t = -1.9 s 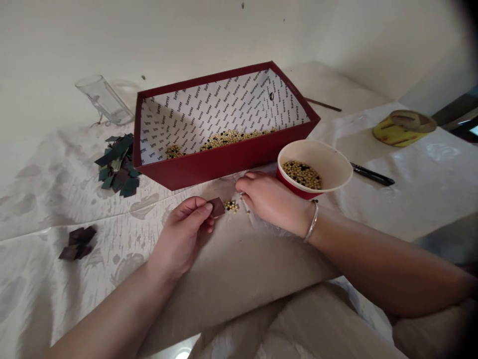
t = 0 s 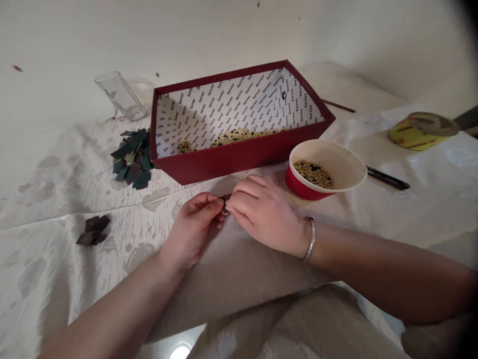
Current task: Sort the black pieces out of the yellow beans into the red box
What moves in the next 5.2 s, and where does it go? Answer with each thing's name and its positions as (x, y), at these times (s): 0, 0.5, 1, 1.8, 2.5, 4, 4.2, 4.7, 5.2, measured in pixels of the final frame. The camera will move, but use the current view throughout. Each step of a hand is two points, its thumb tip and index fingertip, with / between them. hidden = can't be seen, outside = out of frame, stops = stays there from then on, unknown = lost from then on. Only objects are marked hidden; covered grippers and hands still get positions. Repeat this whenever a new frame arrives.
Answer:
right hand: (229, 204)/(234, 212) (335, 143)/(335, 143) (301, 162)/(283, 162) (251, 193)/(252, 200) (232, 201)/(235, 208) (252, 179)/(255, 190) (314, 140)/(317, 146) (314, 144)/(309, 146) (260, 208)/(258, 211)

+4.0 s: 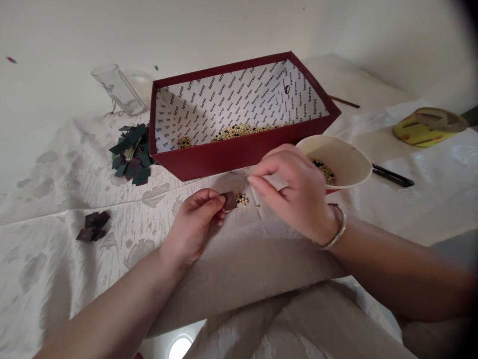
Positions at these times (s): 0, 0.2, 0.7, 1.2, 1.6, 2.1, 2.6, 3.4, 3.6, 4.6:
right hand: (255, 174)/(257, 185) (321, 133)/(324, 139) (320, 137)/(315, 139) (261, 204)/(259, 207) (245, 193)/(248, 197) (229, 206)/(232, 209) (231, 204)/(232, 206) (234, 198)/(236, 207) (232, 200)/(234, 209) (231, 201)/(232, 209)

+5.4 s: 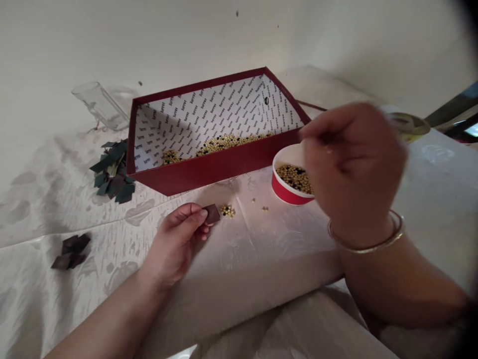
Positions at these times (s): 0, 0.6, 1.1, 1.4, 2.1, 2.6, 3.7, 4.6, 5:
right hand: (311, 141)/(301, 138) (267, 198)/(257, 201) (215, 220)/(222, 227) (219, 218)/(222, 226) (335, 135)/(334, 121) (233, 210)/(232, 215) (216, 213)/(221, 219) (252, 180)/(247, 184) (232, 208)/(229, 214)

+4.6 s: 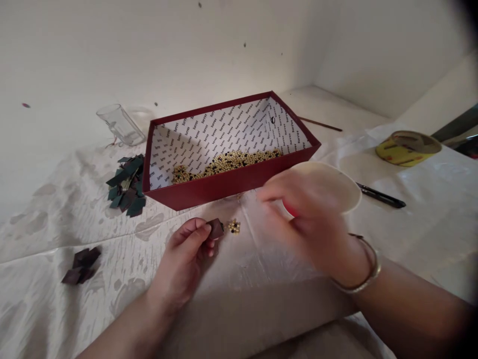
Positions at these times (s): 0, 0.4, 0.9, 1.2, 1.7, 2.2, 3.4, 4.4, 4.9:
small brown square piece: (215, 228) (214, 228) (216, 229) (219, 230) (218, 231) (223, 235) (201, 221) (218, 231) (217, 228)
left hand: (212, 226)/(209, 237) (211, 226)/(207, 237) (213, 227)/(209, 240) (219, 231)/(216, 242) (219, 232)/(217, 241) (219, 232)/(216, 243) (199, 223)/(194, 232) (214, 230)/(213, 242) (215, 230)/(212, 245)
right hand: (265, 202)/(260, 206) (242, 225)/(238, 231) (238, 224)/(239, 230) (219, 239)/(229, 245) (222, 232)/(226, 239) (226, 225)/(230, 231) (215, 252)/(215, 256) (222, 228)/(226, 235) (220, 234)/(226, 241)

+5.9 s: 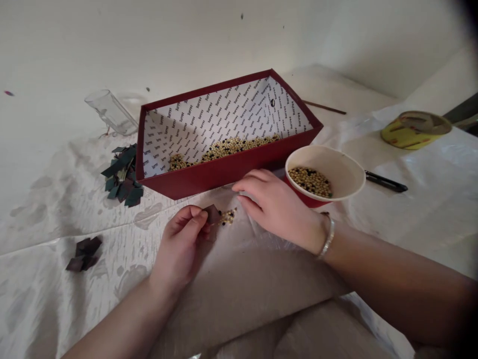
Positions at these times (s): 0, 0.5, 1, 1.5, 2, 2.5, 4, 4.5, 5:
right hand: (242, 194)/(234, 196) (242, 189)/(238, 191) (243, 191)/(241, 195) (218, 216)/(221, 221) (217, 219)/(220, 223) (226, 215)/(223, 219) (279, 253)/(280, 252) unknown

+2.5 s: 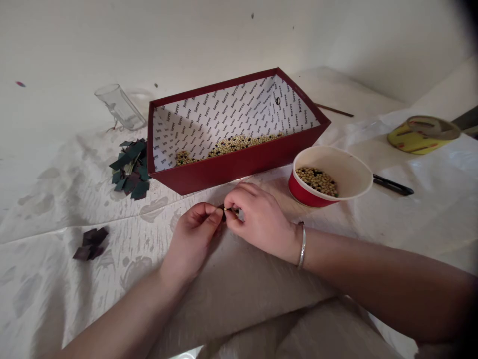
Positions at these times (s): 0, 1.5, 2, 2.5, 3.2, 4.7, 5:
right hand: (232, 210)/(229, 214) (284, 249)/(284, 249) unknown

